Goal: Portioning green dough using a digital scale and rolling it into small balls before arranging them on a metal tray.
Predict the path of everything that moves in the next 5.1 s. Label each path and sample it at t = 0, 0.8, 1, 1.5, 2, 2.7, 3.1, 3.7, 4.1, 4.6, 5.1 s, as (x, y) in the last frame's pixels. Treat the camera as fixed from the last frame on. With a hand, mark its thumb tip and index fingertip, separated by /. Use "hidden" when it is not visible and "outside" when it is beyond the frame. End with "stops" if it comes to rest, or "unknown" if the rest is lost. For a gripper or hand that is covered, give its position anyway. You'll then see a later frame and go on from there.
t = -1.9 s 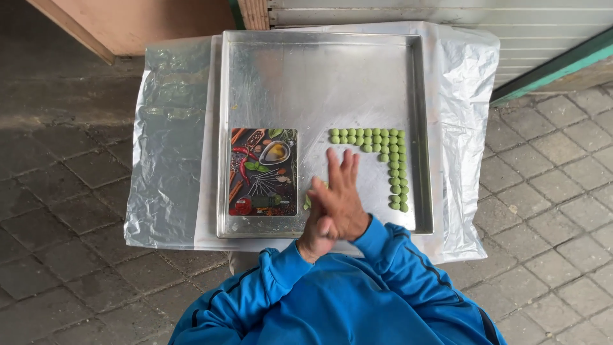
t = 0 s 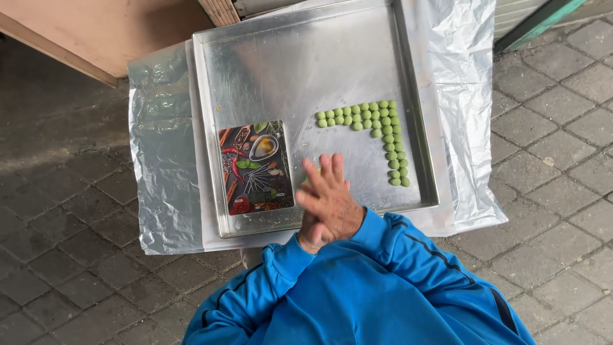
small green dough ball: hidden hidden hidden hidden hidden (303, 199) (336, 172) (372, 142) stops
large green dough lump: (306, 182) (306, 182) (306, 182) (306, 182) (306, 182) (306, 182) (306, 182) (306, 182) (306, 182) (306, 182) (320, 177)
left hand: (289, 216)/(302, 183) (271, 201)/(279, 159) (251, 182)/(281, 145) (252, 187)/(282, 147) (265, 184)/(295, 148) (279, 168)/(319, 149) (275, 174)/(312, 153) (275, 178)/(308, 157) (273, 179)/(306, 159) (281, 181)/(310, 164) (323, 204)/(330, 179)
right hand: (311, 229)/(296, 176) (291, 224)/(275, 181) (290, 247)/(271, 203) (287, 226)/(270, 179) (302, 221)/(289, 171) (319, 210)/(313, 191) (362, 173)/(362, 169) (382, 145)/(380, 144) (393, 144)/(380, 138) (396, 148)/(382, 141) (333, 191)/(330, 181)

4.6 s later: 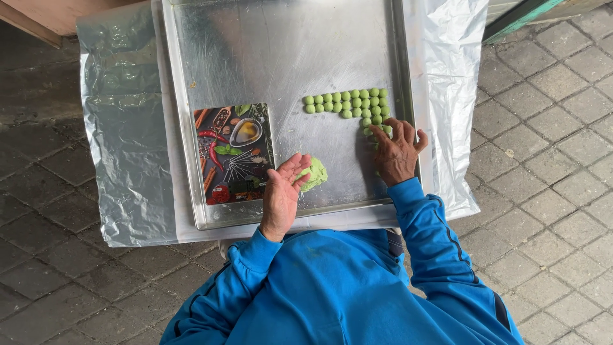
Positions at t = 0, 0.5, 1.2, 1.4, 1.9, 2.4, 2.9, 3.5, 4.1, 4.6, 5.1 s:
large green dough lump: (313, 173) (312, 168) (316, 180) (322, 194) (314, 188) (314, 186) (319, 179) (324, 184) (305, 171) (298, 171) (322, 182)
left hand: (270, 171)/(299, 153) (309, 193)/(317, 168) (301, 164)/(315, 166) (305, 182)/(318, 181) (303, 169)/(315, 169) (280, 145)/(298, 145) (303, 166)/(321, 143) (296, 151)/(304, 136) (274, 136)/(290, 137) (271, 137)/(298, 156) (306, 158)/(317, 170)
right hand: (386, 139)/(372, 130) (319, 180)/(316, 170) (331, 165)/(323, 158) (328, 165)/(320, 175) (318, 180)/(314, 171) (340, 169)/(328, 161) (317, 181)/(323, 173) (357, 155)/(355, 142) (323, 172)/(324, 151) (314, 178)/(323, 167) (337, 176)/(324, 157)

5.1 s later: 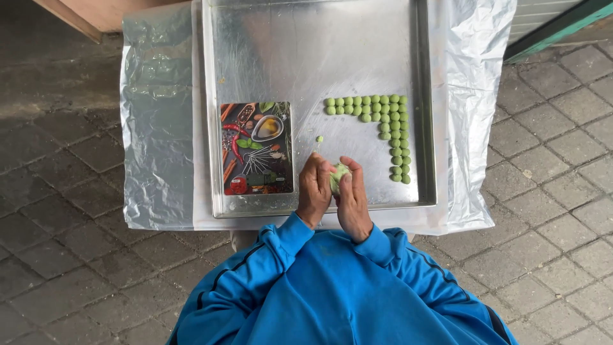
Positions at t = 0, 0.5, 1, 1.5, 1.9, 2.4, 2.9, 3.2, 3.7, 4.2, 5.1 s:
large green dough lump: (338, 178) (344, 170) (338, 185) (334, 175) (339, 179) (324, 171) (329, 180) (322, 180) (317, 194) (309, 176) (320, 183)
small green dough piece: (320, 139) (320, 139) (320, 139) (320, 139) (320, 139) (320, 139) (320, 139) (320, 139) (320, 139) (327, 168) (335, 180)
left hand: (322, 158)/(332, 170) (321, 164)/(332, 146) (331, 166)/(348, 174) (319, 169)/(318, 135) (299, 166)/(320, 124) (291, 146)/(330, 166) (323, 154)/(331, 165) (303, 154)/(318, 160) (325, 187)/(318, 180) (298, 162)/(302, 161) (312, 170)/(319, 162)
right hand: (351, 177)/(339, 159) (364, 168)/(353, 161) (351, 174)/(341, 144) (342, 161)/(336, 129) (379, 146)/(354, 169) (352, 154)/(349, 139) (331, 173)/(335, 167) (322, 199)/(330, 171) (337, 156)/(331, 151) (328, 160)/(324, 159) (332, 184)/(330, 176)

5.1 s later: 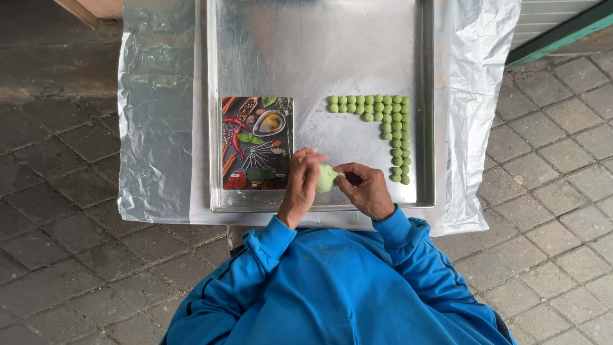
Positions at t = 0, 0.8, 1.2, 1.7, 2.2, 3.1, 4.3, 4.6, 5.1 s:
large green dough lump: (325, 177) (330, 168) (334, 173) (323, 171) (323, 171) (323, 171) (323, 171) (327, 168) (314, 168)
small green dough piece: (340, 174) (358, 165) (353, 159) (327, 161) (297, 152) (259, 130) stops
left hand: (318, 163)/(325, 156) (333, 170)/(327, 167) (350, 157)/(333, 153) (329, 164)/(331, 158) (300, 156)/(300, 150) (180, 136)/(201, 117) (309, 167)/(309, 162) (331, 179)/(329, 170) (336, 178)/(338, 166)
right hand: (336, 178)/(335, 170) (360, 163)/(358, 156) (359, 157)/(361, 148) (333, 165)/(333, 160) (327, 167)/(332, 161) (350, 160)/(351, 160) (336, 168)/(336, 164) (340, 169)/(340, 165) (336, 174)/(339, 166)

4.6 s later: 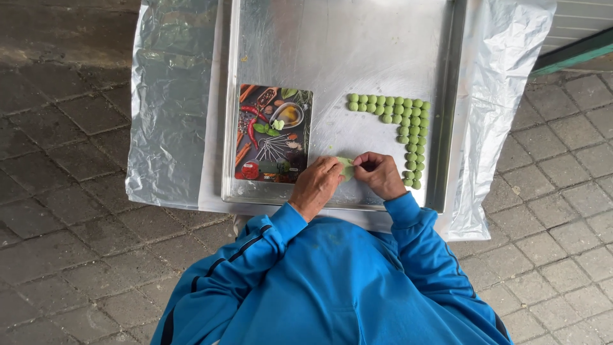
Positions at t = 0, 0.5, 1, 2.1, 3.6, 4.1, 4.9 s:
small green dough piece: (278, 125) (278, 125) (280, 125) (269, 130) (327, 167) (346, 183) (353, 188)
left hand: (342, 180)/(341, 170) (352, 180)/(354, 169) (282, 127)/(279, 127) (226, 128)/(235, 116) (318, 167)/(320, 167) (346, 186)/(352, 177) (346, 185)/(349, 181)
right hand: (352, 170)/(353, 166) (350, 175)/(353, 168) (354, 167)/(356, 170) (384, 160)/(376, 168) (332, 176)/(334, 160) (351, 170)/(344, 173) (351, 190)/(348, 182)

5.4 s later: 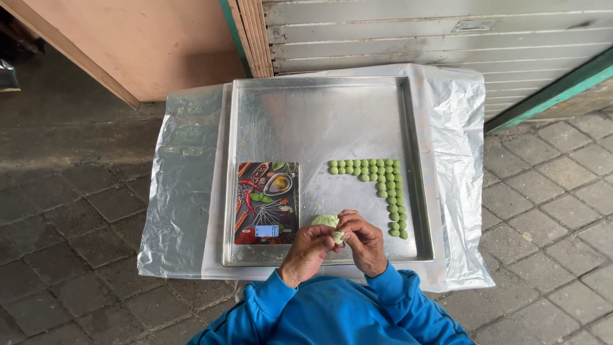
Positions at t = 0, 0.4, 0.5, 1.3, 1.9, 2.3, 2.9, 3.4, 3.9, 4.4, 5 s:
small green dough piece: (337, 237) (323, 235) (321, 235) (314, 227) (327, 231) (328, 232) (329, 235) (321, 237) (309, 232) (315, 234) (327, 237)
left hand: (336, 237)/(339, 237) (321, 228)/(327, 240) (320, 230)/(322, 241) (316, 230)/(322, 233) (325, 230)/(325, 240) (324, 230)/(329, 237) (322, 234)/(328, 241) (318, 241)/(319, 240) (308, 225)/(317, 231) (309, 231)/(315, 243) (315, 232)/(321, 247)
right hand: (341, 234)/(338, 231) (326, 235)/(319, 228) (324, 234)/(318, 232) (323, 231)/(319, 229) (327, 237)/(322, 227) (334, 241)/(328, 224) (330, 242)/(326, 226) (330, 236)/(327, 244) (319, 235)/(313, 223) (314, 240)/(313, 228) (324, 244)/(322, 226)

